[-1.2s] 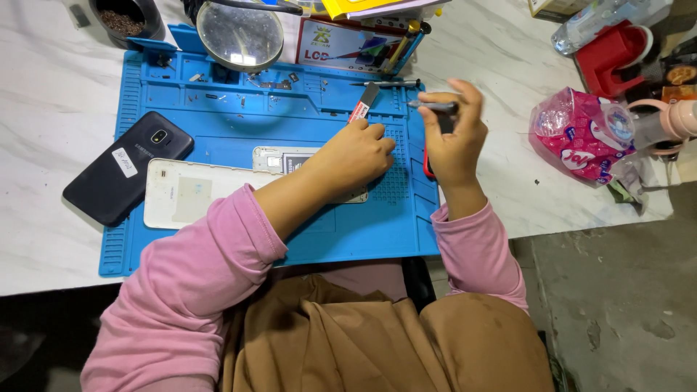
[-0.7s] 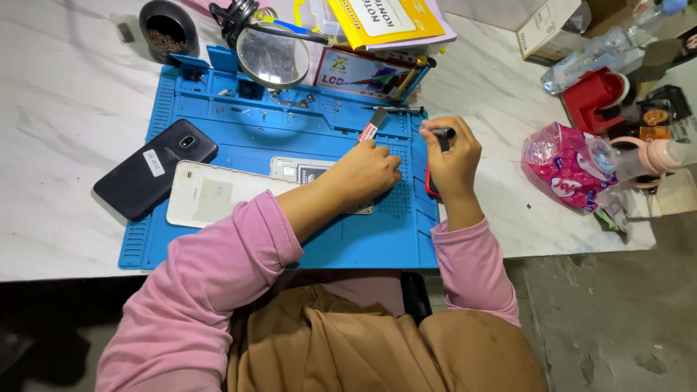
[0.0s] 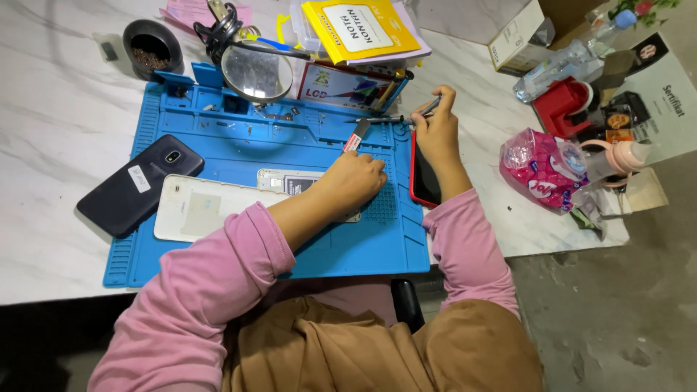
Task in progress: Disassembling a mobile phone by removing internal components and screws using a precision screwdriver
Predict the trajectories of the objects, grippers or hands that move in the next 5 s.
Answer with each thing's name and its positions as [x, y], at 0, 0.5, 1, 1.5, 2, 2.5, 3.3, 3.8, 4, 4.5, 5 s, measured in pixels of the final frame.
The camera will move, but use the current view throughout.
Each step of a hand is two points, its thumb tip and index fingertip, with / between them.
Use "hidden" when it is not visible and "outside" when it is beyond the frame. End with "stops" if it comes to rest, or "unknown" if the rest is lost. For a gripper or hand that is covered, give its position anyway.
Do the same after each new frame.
silver precision screwdriver: [426, 110] [431, 110] [436, 109] [422, 112] [428, 113] [423, 131] [414, 150] [411, 150] [415, 148] [413, 143] [386, 176]
left hand: [368, 182]/[374, 182] [372, 180]/[369, 188] [365, 184]/[373, 184] [373, 180]/[378, 177] [362, 137]/[370, 140] [367, 132]/[371, 125] [364, 136]/[367, 134] [365, 138]/[367, 136] [366, 137]/[367, 136] [365, 123]/[370, 117] [342, 190]/[345, 173]
right hand: [415, 116]/[432, 97] [423, 111]/[445, 96] [420, 114]/[445, 96] [406, 122]/[429, 98] [414, 116]/[440, 94] [403, 129]/[442, 119] [396, 154]/[437, 154] [395, 153]/[434, 151] [395, 150]/[435, 142] [393, 142]/[432, 133] [373, 188]/[410, 158]

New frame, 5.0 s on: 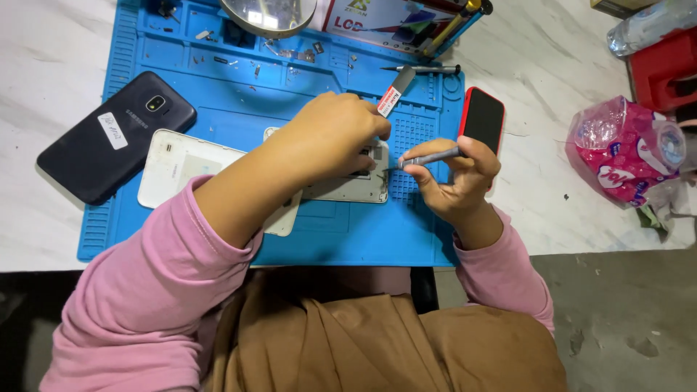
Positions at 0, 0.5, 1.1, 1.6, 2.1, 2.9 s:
silver precision screwdriver: [428, 158] [417, 175] [408, 178] [398, 183] [405, 193] [406, 198]
left hand: [367, 163]/[374, 142] [366, 155]/[380, 133] [375, 150]/[382, 128] [375, 150]/[382, 128] [375, 148]/[379, 130] [307, 168]/[304, 148]
right hand: [408, 171]/[466, 139] [400, 188]/[443, 149] [389, 187]/[414, 159] [395, 191]/[403, 170] [398, 203]/[415, 183] [408, 202]/[424, 190]

